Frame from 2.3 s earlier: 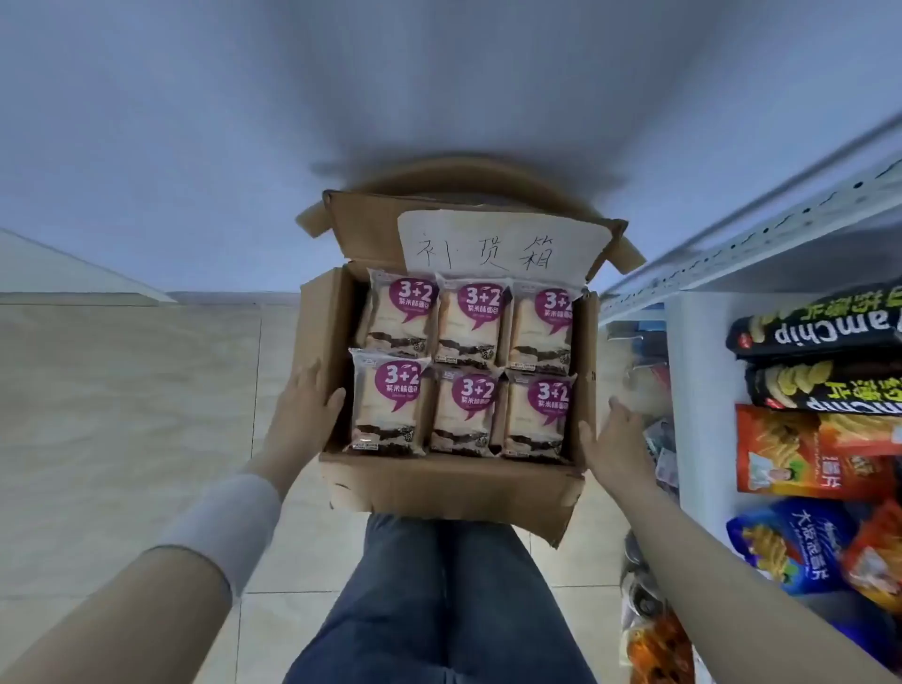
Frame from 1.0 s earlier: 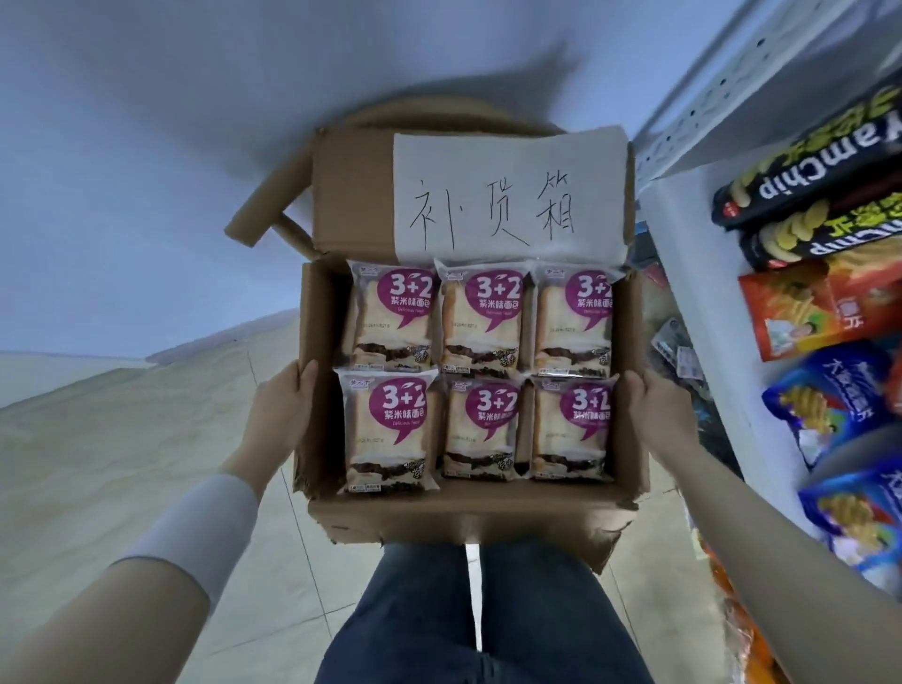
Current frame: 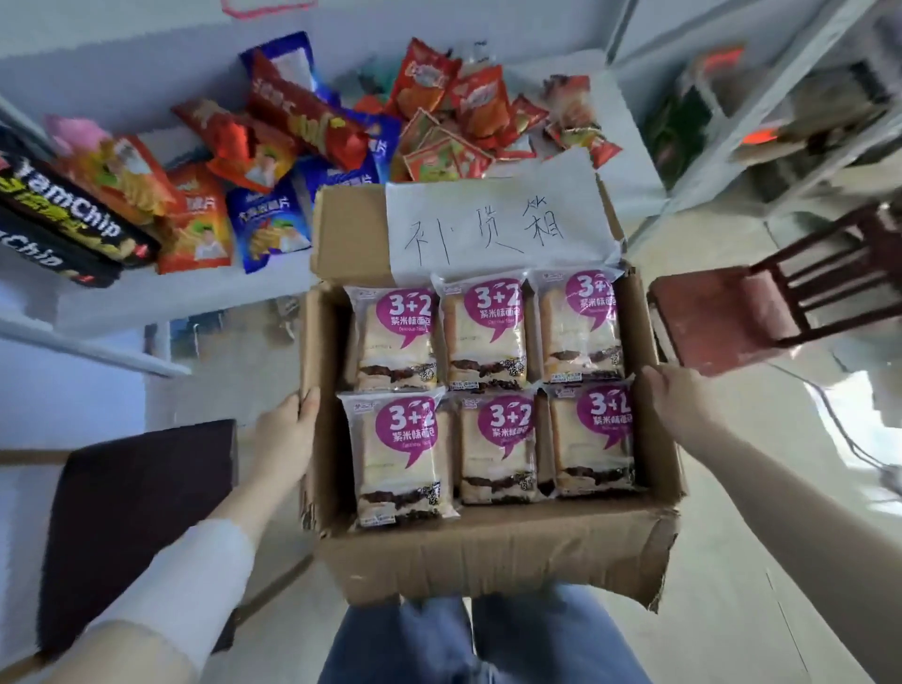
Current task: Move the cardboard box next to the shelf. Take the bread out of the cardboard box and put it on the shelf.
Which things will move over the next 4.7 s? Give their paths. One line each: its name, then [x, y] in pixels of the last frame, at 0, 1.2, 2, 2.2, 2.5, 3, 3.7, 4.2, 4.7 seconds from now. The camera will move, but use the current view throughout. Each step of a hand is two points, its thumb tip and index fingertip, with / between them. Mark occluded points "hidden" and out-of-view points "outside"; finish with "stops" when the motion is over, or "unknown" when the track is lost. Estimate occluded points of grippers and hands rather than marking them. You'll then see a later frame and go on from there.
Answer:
cardboard box with handwritten label: [486, 395] [836, 272] [779, 299] stops
purple 3+2 bread packet: [395, 337] [837, 208] [779, 252] [775, 254] [804, 239] [805, 239] outside outside outside
purple 3+2 bread packet: [400, 457] [769, 233] [725, 262] [723, 264] [756, 248] [753, 252] outside outside outside
purple 3+2 bread packet: [485, 330] [879, 262] [800, 296] [798, 298] [811, 292] stops
purple 3+2 bread packet: [498, 447] [801, 291] [748, 308] stops
purple 3+2 bread packet: [579, 324] outside [830, 343] [826, 345] [844, 332] stops
purple 3+2 bread packet: [592, 437] [864, 335] [783, 347] stops
left hand: [314, 386]/[313, 422] [787, 167]/[762, 179] [742, 218]/[724, 224] [741, 220]/[725, 222] [798, 219]/[795, 213] [800, 247]/[790, 240] outside outside outside
right hand: [650, 366]/[648, 395] outside/[895, 388] [824, 380]/[804, 389] [824, 376]/[802, 383] [812, 316]/[823, 339] [726, 254]/[723, 272] outside outside outside

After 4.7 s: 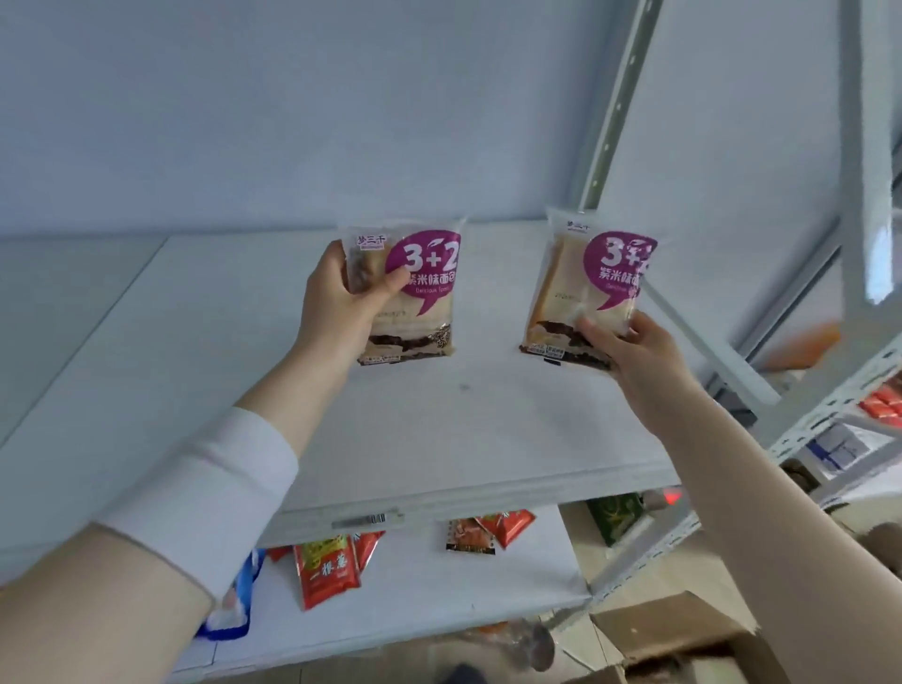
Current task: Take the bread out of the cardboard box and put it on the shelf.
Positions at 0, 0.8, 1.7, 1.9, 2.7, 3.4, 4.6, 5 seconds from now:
purple 3+2 bread packet: [404, 292] [461, 191] [463, 190] [464, 187] [465, 170] stops
purple 3+2 bread packet: [589, 292] [528, 200] [522, 194] [521, 190] [524, 171] stops
left hand: [409, 266]/[384, 249] [460, 183]/[446, 168] [460, 173]/[440, 167] [459, 178]/[421, 159] [604, 432]/[596, 374] outside outside outside
right hand: [575, 320]/[581, 308] [519, 225]/[528, 211] [518, 225]/[532, 211] [520, 221]/[555, 193] [699, 478]/[713, 427] outside outside outside

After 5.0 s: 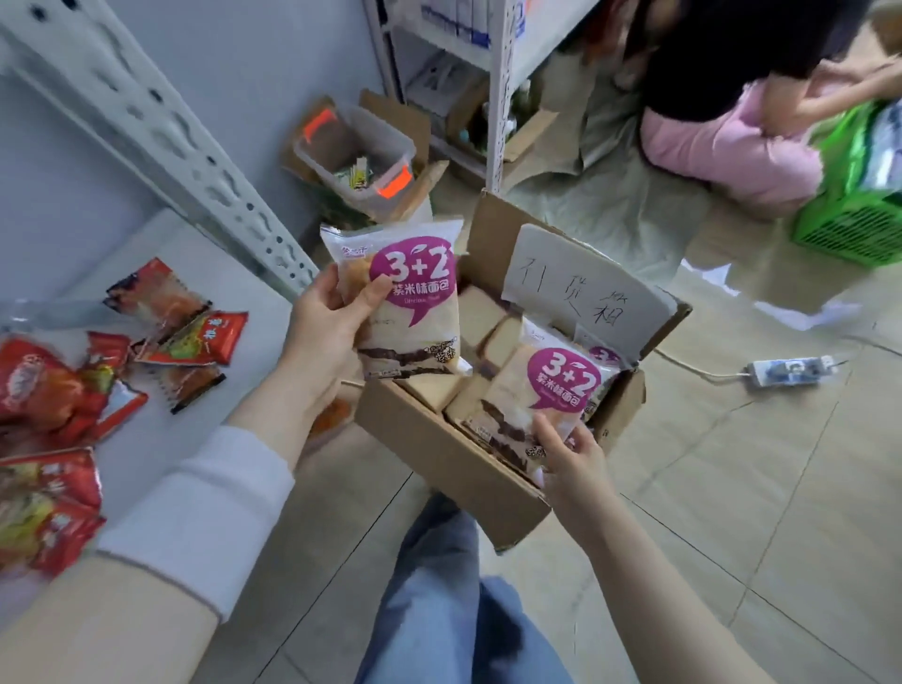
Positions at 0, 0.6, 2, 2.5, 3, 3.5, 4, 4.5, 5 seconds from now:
purple 3+2 bread packet: [404, 299] hidden outside outside outside stops
purple 3+2 bread packet: [536, 395] outside outside outside outside stops
right hand: [528, 416]/[528, 411] outside outside outside outside outside [705, 508]/[724, 447] [549, 471]/[582, 463] [519, 448]/[571, 457]

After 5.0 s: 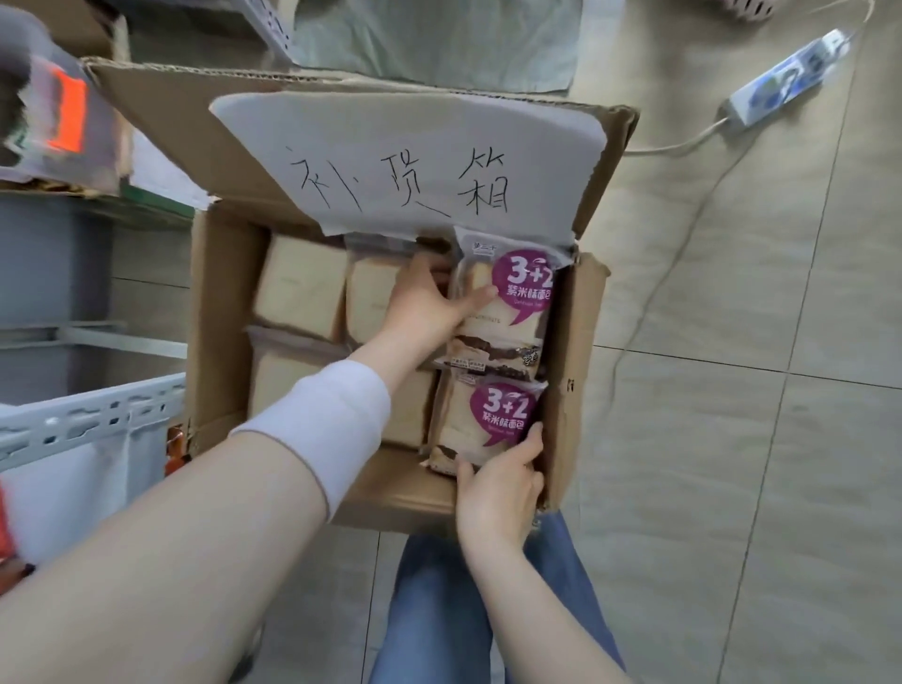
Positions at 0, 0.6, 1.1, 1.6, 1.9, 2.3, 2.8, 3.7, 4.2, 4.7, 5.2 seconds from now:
purple 3+2 bread packet: [505, 303] [444, 295] hidden hidden hidden hidden hidden hidden hidden hidden hidden
purple 3+2 bread packet: [486, 419] [486, 439] outside hidden hidden hidden hidden hidden hidden hidden hidden
white toast in clear wrapper: [378, 296] [378, 296] [378, 296] [378, 296] [378, 296] [378, 296] [378, 296] [378, 296] [378, 296] [378, 296] [405, 309]
left hand: [498, 284]/[449, 260] [456, 279]/[414, 248] unknown
right hand: [462, 454]/[539, 423] [458, 467]/[510, 461] outside unknown

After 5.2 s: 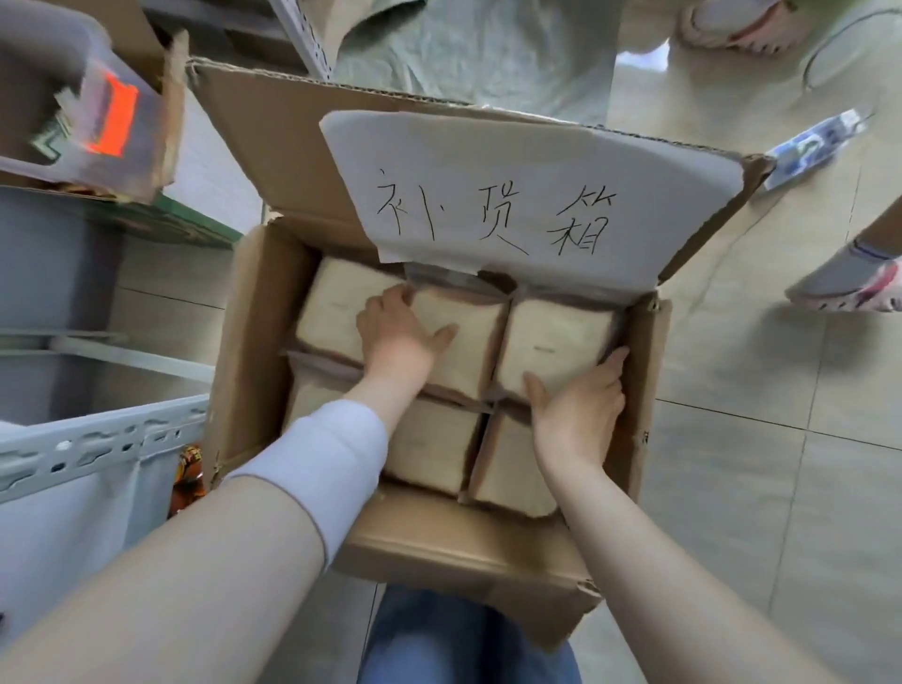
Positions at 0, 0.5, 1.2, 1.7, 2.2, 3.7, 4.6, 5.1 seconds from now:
white toast in clear wrapper: [555, 348] [614, 408] hidden hidden hidden hidden hidden hidden
left hand: [450, 320]/[402, 288] [456, 351]/[419, 298] unknown
right hand: [530, 371]/[628, 351] [594, 423]/[628, 427] unknown

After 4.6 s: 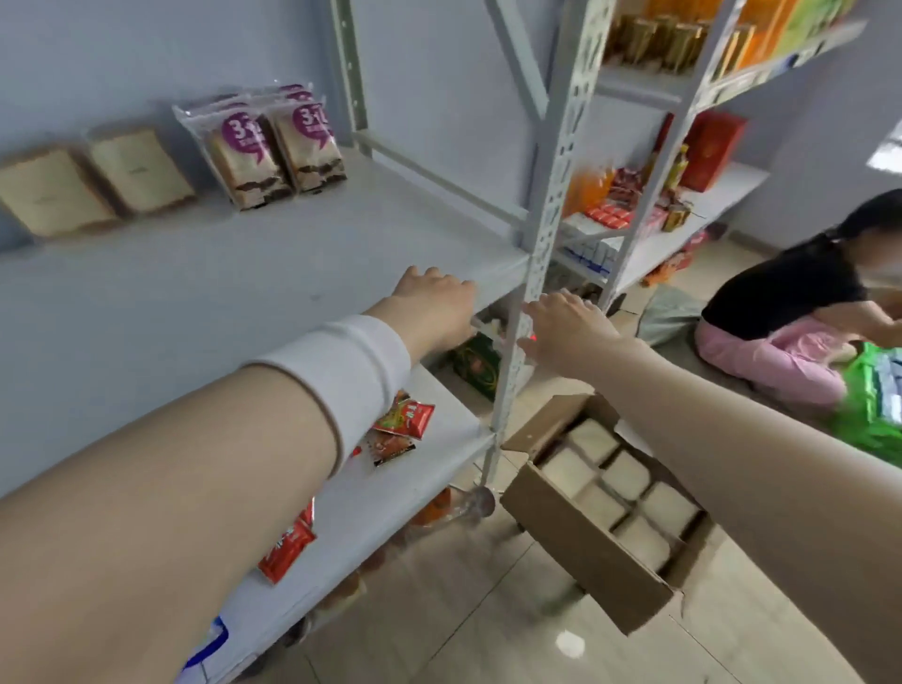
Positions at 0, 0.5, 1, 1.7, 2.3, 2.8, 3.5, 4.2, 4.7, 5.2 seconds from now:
white toast in clear wrapper: [668, 508] [668, 508] [668, 508] [675, 508] [690, 417] [602, 256] [13, 256] [46, 193] [41, 190] [2, 185]
white toast in clear wrapper: [641, 543] [641, 543] [641, 543] [646, 540] [697, 512] [648, 372] [217, 248] [138, 171] [124, 164] [96, 165]
left hand: [473, 320]/[464, 291] [657, 466]/[645, 449] [630, 473]/[622, 461] [678, 503]/[654, 482] [676, 423]/[669, 409] [573, 244]/[549, 242] [2, 250]/outside [25, 189]/[3, 195] [12, 185]/outside [170, 295]/[184, 275]
right hand: [516, 335]/[523, 305] [751, 533]/[753, 528] [653, 528]/[681, 546] [645, 550]/[662, 566] [694, 529]/[699, 544] [650, 400]/[649, 391] [254, 263]/[261, 260] [170, 185]/[187, 168] [177, 198]/[171, 142] [276, 282]/[276, 252]

